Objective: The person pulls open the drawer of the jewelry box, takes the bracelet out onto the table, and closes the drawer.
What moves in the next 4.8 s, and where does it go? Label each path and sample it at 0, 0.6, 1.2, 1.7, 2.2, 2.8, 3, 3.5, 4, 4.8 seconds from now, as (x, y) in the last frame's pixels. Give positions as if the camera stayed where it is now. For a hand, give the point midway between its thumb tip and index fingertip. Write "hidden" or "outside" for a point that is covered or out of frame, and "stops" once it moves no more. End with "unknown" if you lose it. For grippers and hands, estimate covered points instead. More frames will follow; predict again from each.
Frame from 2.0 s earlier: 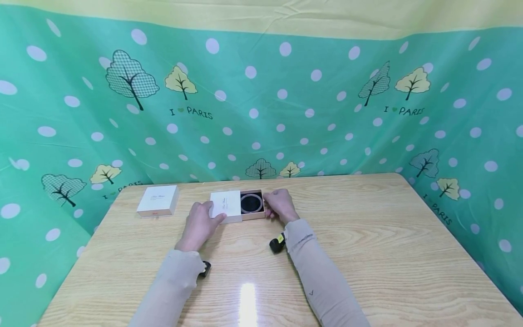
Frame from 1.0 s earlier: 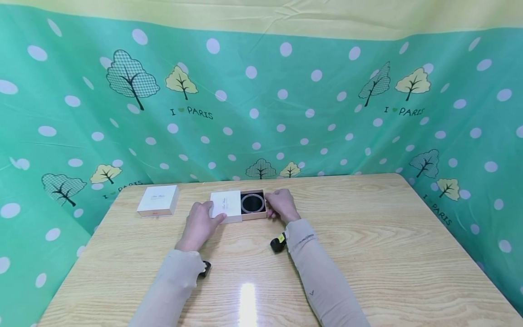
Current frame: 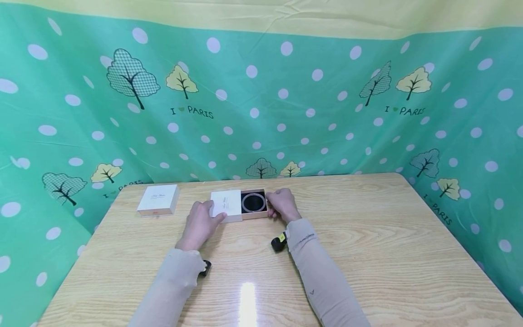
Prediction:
right hand: (266, 202) (266, 202) (267, 201) (267, 198) (267, 197) (267, 191) (261, 190) (251, 197) (247, 199) (244, 202)

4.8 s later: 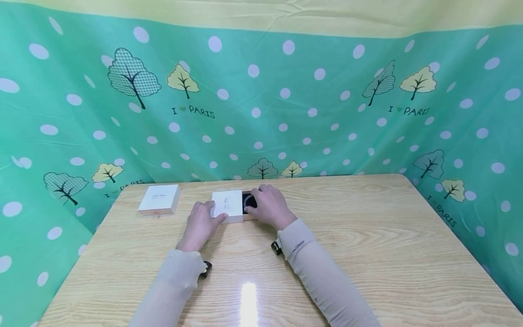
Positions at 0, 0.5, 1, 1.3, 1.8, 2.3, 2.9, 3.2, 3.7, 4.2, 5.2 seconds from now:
pale bangle bracelet: (253, 203) (253, 203) (252, 202) (252, 201) (252, 201) (252, 200) (252, 199) (253, 197) (256, 195) (260, 194) (267, 195)
right hand: (245, 202) (245, 203) (243, 204) (242, 205) (242, 204) (241, 204) (243, 202) (243, 200) (247, 196) (252, 195) (260, 195)

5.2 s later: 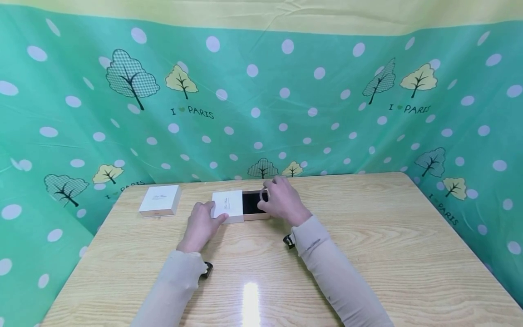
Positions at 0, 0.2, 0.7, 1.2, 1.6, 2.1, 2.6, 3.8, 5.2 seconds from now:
pale bangle bracelet: (267, 195) (270, 194) (274, 196) (276, 197) (278, 198) (279, 200) stops
right hand: (260, 195) (263, 195) (267, 197) (269, 197) (271, 198) (272, 199) (272, 200) stops

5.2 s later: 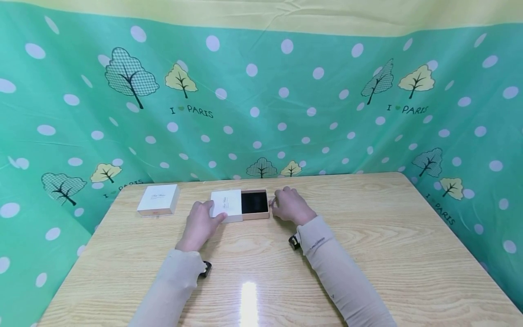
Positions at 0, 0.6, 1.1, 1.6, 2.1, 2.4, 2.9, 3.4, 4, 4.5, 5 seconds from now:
right hand: (272, 203) (268, 199) (267, 200) (266, 201) (267, 202) (266, 201) (265, 200) (265, 201) (264, 202) (263, 202) (260, 203)

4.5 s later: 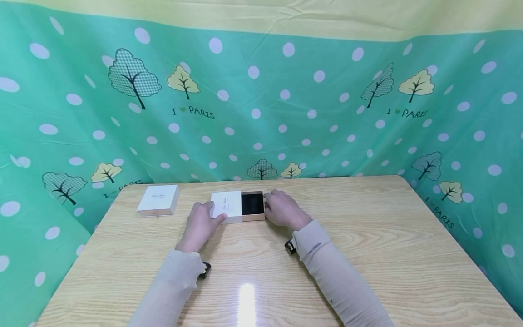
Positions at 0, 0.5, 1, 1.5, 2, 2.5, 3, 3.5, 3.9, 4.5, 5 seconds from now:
right hand: (263, 204) (260, 204) (257, 207) (255, 207) (254, 209) (253, 210) (251, 213) (250, 214) (249, 215) (247, 217) (244, 219)

